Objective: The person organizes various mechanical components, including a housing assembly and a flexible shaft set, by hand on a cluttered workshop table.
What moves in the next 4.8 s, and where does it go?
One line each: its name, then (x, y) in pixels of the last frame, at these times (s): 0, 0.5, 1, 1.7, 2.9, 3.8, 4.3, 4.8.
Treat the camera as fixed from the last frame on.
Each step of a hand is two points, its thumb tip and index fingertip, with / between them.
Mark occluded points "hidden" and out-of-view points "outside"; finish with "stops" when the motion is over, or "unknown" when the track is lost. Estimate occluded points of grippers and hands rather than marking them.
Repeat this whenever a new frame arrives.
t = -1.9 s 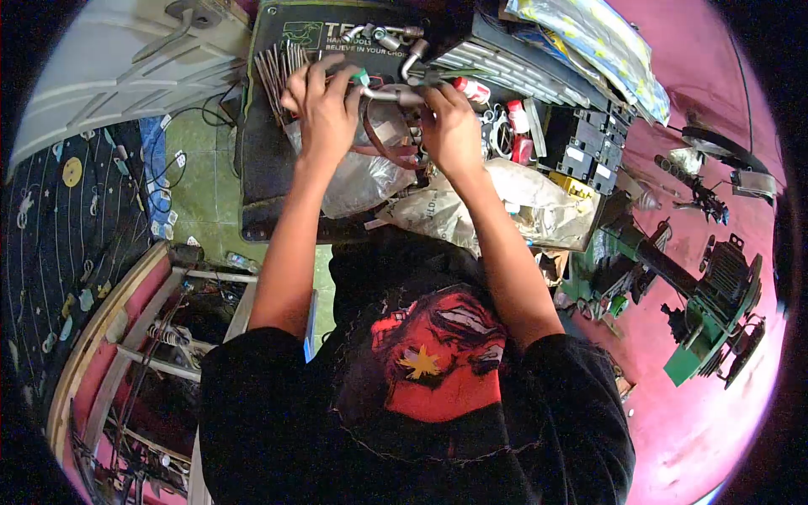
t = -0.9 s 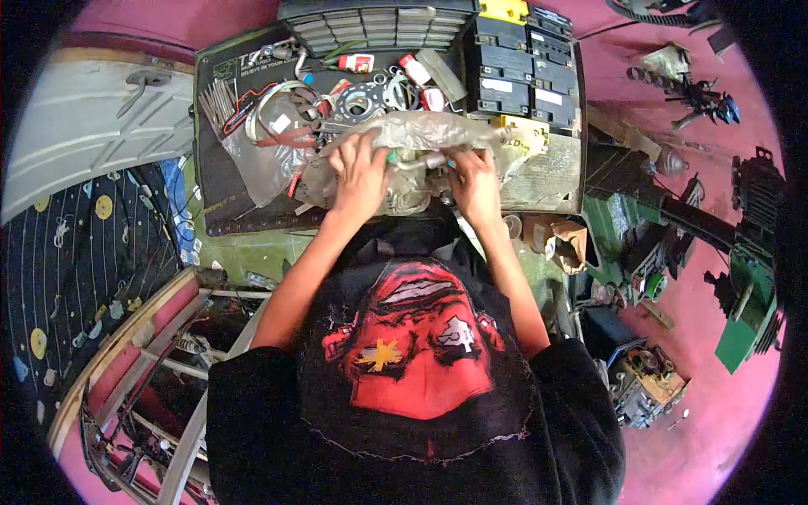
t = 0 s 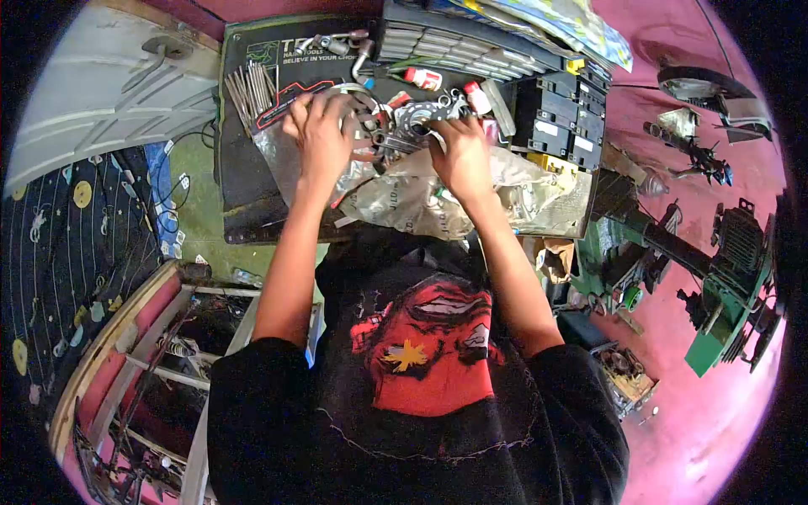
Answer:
metal elbow fitting with blue cap: (359, 63) (362, 63) (357, 69) (468, 193) hidden hidden hidden hidden
silver metal elbow fitting: (347, 35) (347, 35) (347, 35) (347, 35) (347, 35) (332, 41) (336, 81) (430, 153)
crumpled translucent printed plastic bag: (442, 196) (442, 196) (442, 196) (464, 180) (452, 186) stops
left hand: (349, 117)/(348, 98) (351, 50)/(364, 43) (341, 53)/(354, 33) (438, 208)/(444, 188) (359, 126)/(352, 110) (318, 47)/(323, 30) (328, 89)/(323, 70) (422, 169)/(421, 142)
right hand: (432, 139)/(431, 128) (371, 88)/(382, 86) (362, 86)/(380, 79) (481, 209)/(486, 191) (448, 162)/(448, 141) (336, 52)/(338, 36) (341, 95)/(339, 69) (442, 172)/(444, 151)

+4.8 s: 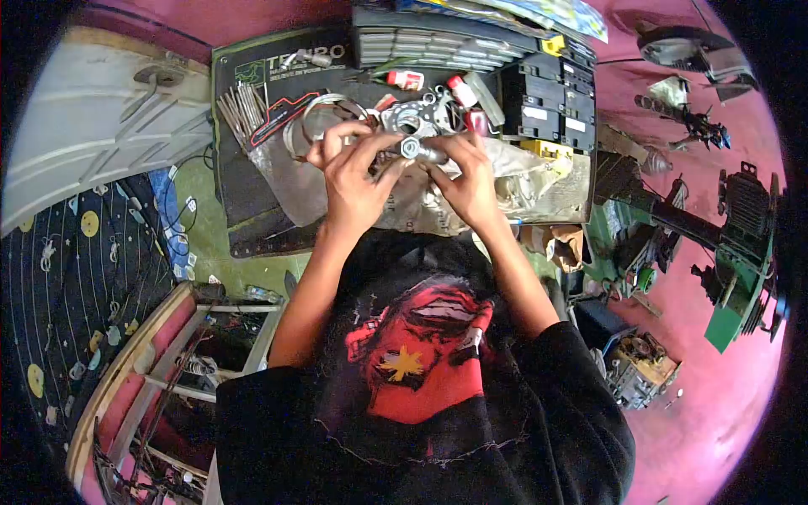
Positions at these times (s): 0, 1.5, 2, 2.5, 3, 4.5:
silver metal elbow fitting: (414, 149) (452, 190) hidden hidden hidden hidden
silver metal elbow fitting: (313, 58) (313, 58) (313, 58) (308, 57) (294, 77) hidden
crumpled translucent printed plastic bag: (448, 189) (458, 173) (450, 174) (450, 174) (450, 174) (461, 182)
left hand: (407, 165)/(401, 138) (426, 198)/(428, 174) (299, 107)/(292, 95) (288, 73)/(282, 59) (280, 101)/(273, 89) (361, 213)/(345, 192)
right hand: (429, 167)/(428, 145) (465, 207)/(471, 177) (381, 131)/(379, 107) (332, 69)/(333, 64) (336, 89)/(327, 74) (542, 189)/(566, 177)

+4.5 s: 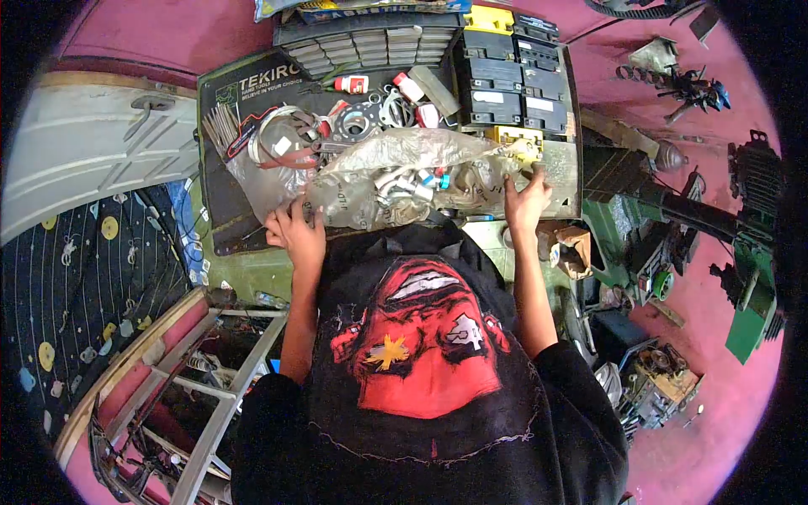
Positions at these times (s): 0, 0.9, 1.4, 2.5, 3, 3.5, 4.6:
crumpled translucent printed plastic bag: (410, 177) (401, 177) (404, 178) (413, 166) (418, 168) (424, 164) (411, 163)
left hand: (316, 213)/(299, 193) (399, 209)/(400, 196) (404, 221)/(403, 203) (416, 213)/(420, 204) (414, 199)/(415, 192) (425, 183)/(423, 180) (389, 132)/(392, 129)
right hand: (511, 179)/(537, 163) (415, 235)/(415, 211) (428, 196)/(433, 179) (444, 201)/(434, 188) (463, 211)/(475, 173) (439, 204)/(443, 197) (429, 199)/(430, 185)

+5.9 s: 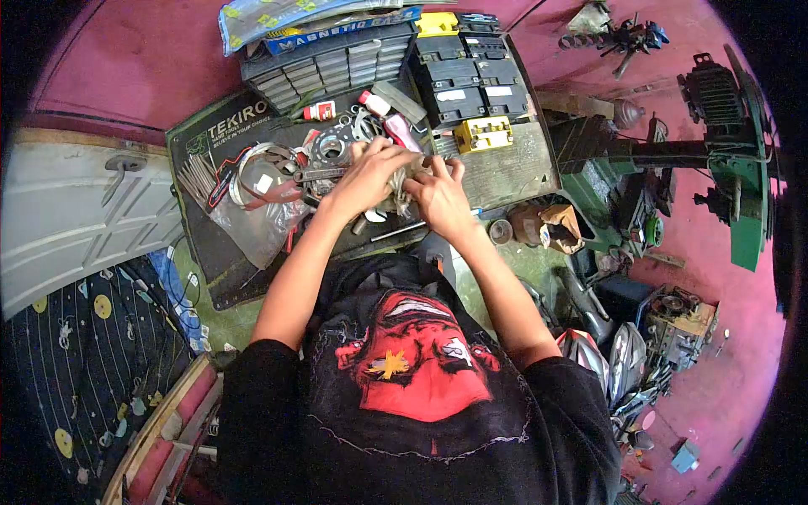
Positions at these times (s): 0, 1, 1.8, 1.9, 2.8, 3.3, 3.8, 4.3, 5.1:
crumpled translucent printed plastic bag: (403, 181) (405, 182) (408, 184) (409, 183) (401, 179) (406, 159) (411, 164) (408, 162) (419, 167)
left hand: (392, 179)/(414, 163) (402, 164)/(401, 155) (403, 185)/(403, 171) (403, 179)/(400, 172) (403, 180)/(402, 159) (403, 178)/(400, 156) (405, 149)/(395, 133) (404, 152)/(390, 144) (414, 187)/(402, 156)
right hand: (419, 196)/(413, 192) (419, 194)/(418, 168) (423, 176)/(416, 164) (421, 175)/(417, 163) (418, 183)/(409, 160) (426, 162)/(411, 145) (433, 191)/(426, 131) (432, 179)/(423, 140) (444, 181)/(433, 146)

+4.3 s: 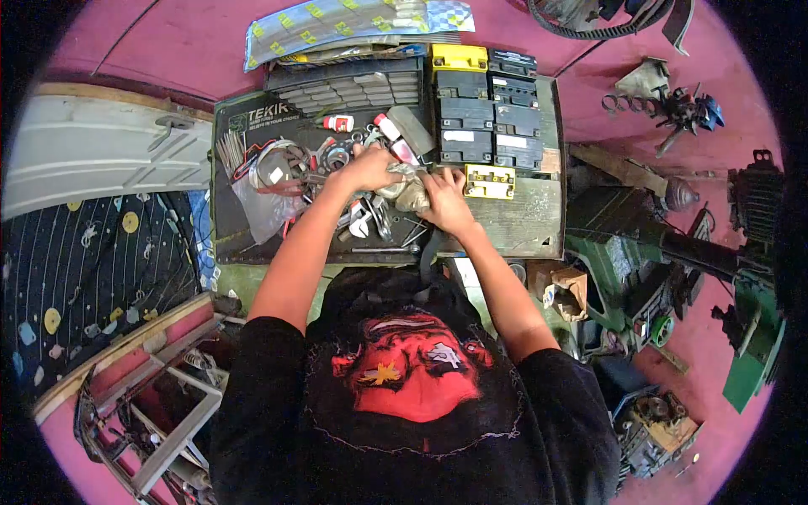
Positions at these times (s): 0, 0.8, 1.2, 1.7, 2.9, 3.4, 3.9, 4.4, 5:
crumpled translucent printed plastic bag: (407, 189) (404, 199) (343, 191) (248, 130) (260, 102) (267, 98) (267, 105) stops
green-handled pliers: hidden hidden hidden hidden hidden hidden (314, 115) (319, 117) (310, 133)
left hand: (400, 180)/(394, 168) (388, 217)/(388, 186) (328, 209)/(327, 178) (243, 148)/(244, 124) (257, 121)/(249, 92) (267, 122)/(257, 89) (294, 139)/(297, 127) (294, 129)/(298, 130) (274, 140)/(278, 136)
right hand: (420, 212)/(420, 174) (422, 219)/(416, 184) (366, 208)/(352, 172) (266, 133)/(251, 114) (272, 107)/(277, 87) (275, 112)/(275, 91) (332, 130)/(339, 104) (341, 122)/(353, 109) (342, 136)/(351, 125)

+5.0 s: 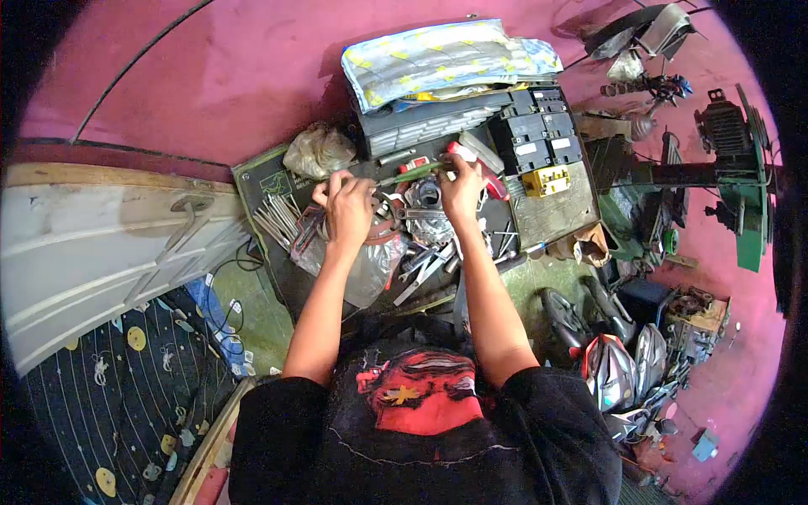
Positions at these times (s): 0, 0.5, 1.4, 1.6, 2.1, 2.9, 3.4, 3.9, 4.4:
green-handled pliers: (407, 175) (432, 218) (570, 254) (587, 257) (602, 268) (611, 225) (645, 151) (646, 113) (638, 98)
left hand: (368, 191)/(371, 186) (398, 218)/(403, 213) (568, 252)/(566, 238) (586, 259)/(586, 246) (595, 276)/(602, 266) (611, 237)/(617, 227) (648, 159)/(652, 151) (653, 122)/(654, 113) (642, 100)/(642, 92)
right hand: (437, 172)/(442, 159) (464, 225)/(462, 213) (570, 271)/(575, 266) (586, 273)/(591, 267) (608, 270)/(612, 266) (612, 236)/(616, 232) (645, 161)/(649, 158) (642, 125)/(646, 120) (636, 113)/(639, 111)

